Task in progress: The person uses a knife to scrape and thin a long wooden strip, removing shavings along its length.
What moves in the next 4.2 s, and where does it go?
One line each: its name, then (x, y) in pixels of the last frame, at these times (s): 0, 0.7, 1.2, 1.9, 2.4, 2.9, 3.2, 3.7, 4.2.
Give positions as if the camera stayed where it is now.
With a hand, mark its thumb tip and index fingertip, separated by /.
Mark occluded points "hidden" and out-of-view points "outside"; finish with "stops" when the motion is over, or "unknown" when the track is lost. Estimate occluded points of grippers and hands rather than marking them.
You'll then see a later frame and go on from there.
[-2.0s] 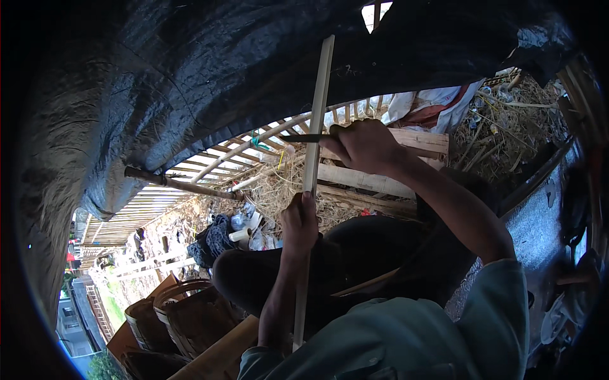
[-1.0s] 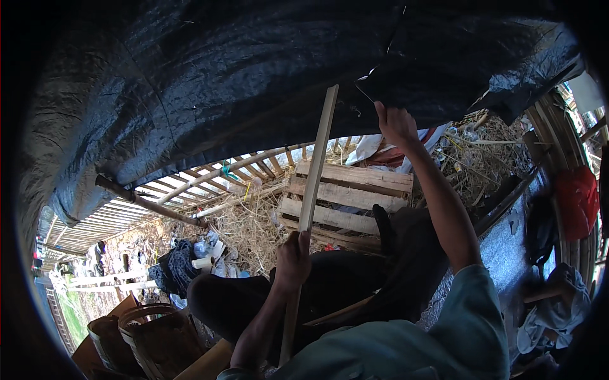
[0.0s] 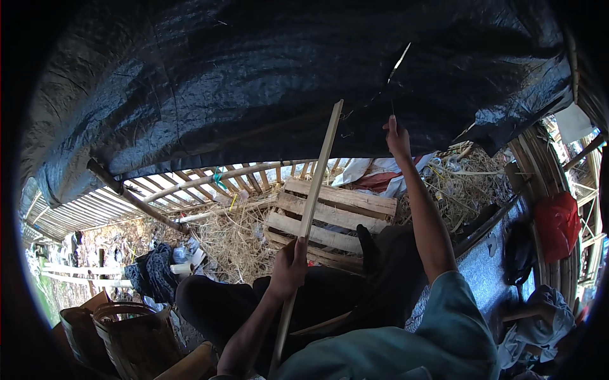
long pale bamboo strip: (304, 230) (317, 232) (313, 233) (308, 233) (309, 232) (311, 232) (314, 231) (311, 231) (306, 234)
small knife with pink handle: (393, 114) (377, 116) (390, 123) (323, 179) (324, 182) (327, 161) (326, 160) (342, 137) (316, 215)
left hand: (300, 234)/(304, 255) (314, 235)/(315, 254) (312, 238)/(310, 251) (311, 244)/(308, 238) (312, 243)/(308, 236) (314, 243)/(310, 236) (316, 243)/(313, 234) (311, 242)/(308, 236) (307, 239)/(313, 247)
right hand: (386, 117)/(384, 125) (364, 115)/(370, 122) (384, 122)/(389, 127) (326, 184)/(334, 178) (331, 178)/(334, 182) (326, 169)/(330, 160) (324, 166)/(332, 163) (336, 146)/(348, 144) (315, 207)/(321, 211)

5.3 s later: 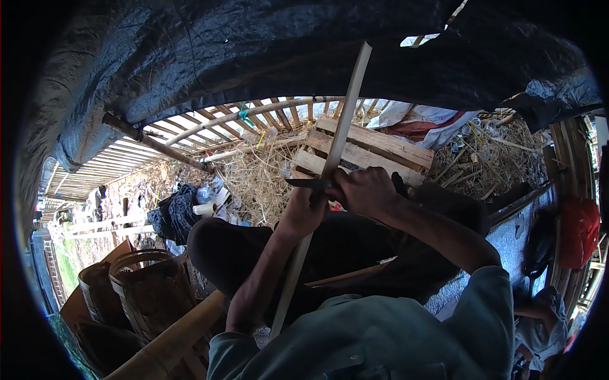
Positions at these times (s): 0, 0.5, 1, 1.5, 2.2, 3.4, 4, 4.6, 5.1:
long pale bamboo strip: (328, 172) (329, 178) (330, 170) (329, 179) (326, 172) (334, 186) (336, 176) (341, 185) (334, 169)
small knife with pink handle: (319, 184) (335, 142) (319, 182) (337, 114) (313, 186) (333, 164) (329, 186) (366, 97) (328, 172)
left hand: (326, 196)/(329, 192) (332, 184)/(336, 185) (328, 186)/(327, 188) (332, 191)/(327, 193) (322, 190)/(322, 191) (334, 197)/(330, 199) (333, 195)/(333, 187) (343, 193)/(340, 195) (338, 182)/(332, 185)
right hand: (329, 188)/(345, 178) (343, 146)/(358, 146) (328, 184)/(341, 173) (342, 116)/(356, 116) (322, 188)/(337, 175) (338, 163)/(349, 149) (336, 190)/(349, 179) (371, 98)/(384, 97) (337, 173)/(349, 165)

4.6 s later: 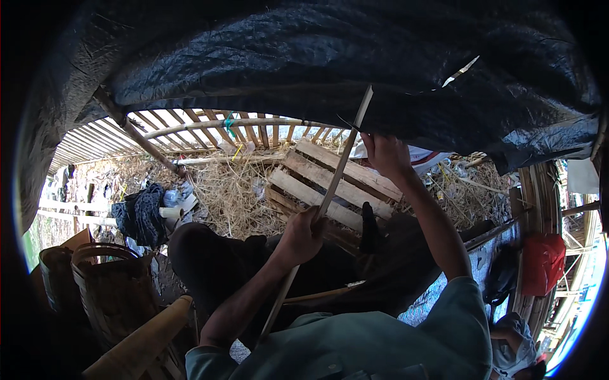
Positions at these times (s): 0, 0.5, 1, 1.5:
long pale bamboo strip: (324, 208) (318, 192) (320, 191) (313, 180)
small knife with pink handle: (357, 129) (314, 195) (316, 199) (313, 188)
left hand: (325, 216)/(321, 217) (321, 205)/(314, 208) (321, 207)/(318, 208) (314, 199)/(313, 200)
right hand: (362, 132)/(373, 132) (324, 197)/(334, 190) (322, 203)/(329, 198) (318, 192)/(327, 187)

